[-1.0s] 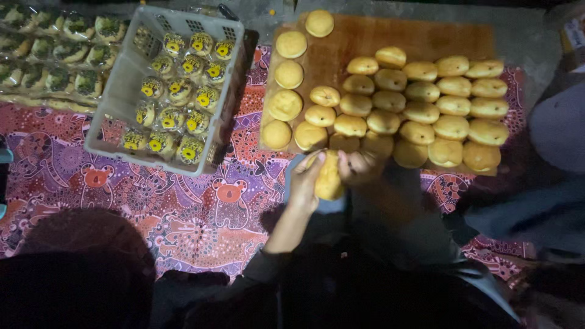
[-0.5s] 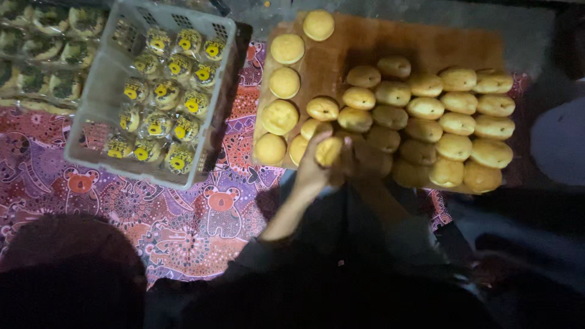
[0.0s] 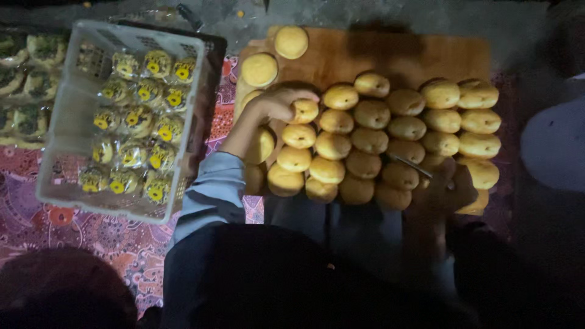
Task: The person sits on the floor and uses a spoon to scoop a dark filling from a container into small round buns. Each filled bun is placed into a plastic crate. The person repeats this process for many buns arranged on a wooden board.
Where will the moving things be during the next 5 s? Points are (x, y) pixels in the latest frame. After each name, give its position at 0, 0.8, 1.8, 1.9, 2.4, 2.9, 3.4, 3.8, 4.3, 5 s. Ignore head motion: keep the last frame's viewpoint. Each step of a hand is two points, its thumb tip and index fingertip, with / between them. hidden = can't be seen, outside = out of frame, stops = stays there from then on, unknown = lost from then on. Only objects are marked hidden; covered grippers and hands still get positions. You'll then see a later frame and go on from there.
round golden bun: (304, 110) (312, 124) stops
round golden bun: (291, 42) (343, 95) (363, 248) (364, 233) (357, 220) (324, 95) (318, 95) stops
round golden bun: (252, 178) (252, 178) (252, 178) (252, 178) (252, 178) (252, 178) (252, 178) (273, 205) (302, 258) (324, 234)
thin metal utensil: (411, 165) (413, 189) hidden hidden hidden (419, 194) (418, 220) (335, 231) (331, 253) hidden
left hand: (292, 119)/(319, 101) (341, 95)/(338, 71) (365, 215)/(370, 205) (356, 202)/(357, 193) (354, 195)/(354, 182) (322, 108)/(332, 83) (243, 138)/(235, 137) (284, 206)/(264, 192) (301, 244)/(305, 229) (322, 217)/(322, 208)
right hand: (447, 161)/(440, 170) (433, 203)/(439, 197) (381, 211)/(388, 222) (377, 202)/(381, 213) (367, 187)/(367, 190) (459, 187)/(451, 196) (450, 212)/(442, 221) (358, 229)/(358, 228) (342, 252)/(350, 256) (342, 223)/(344, 230)

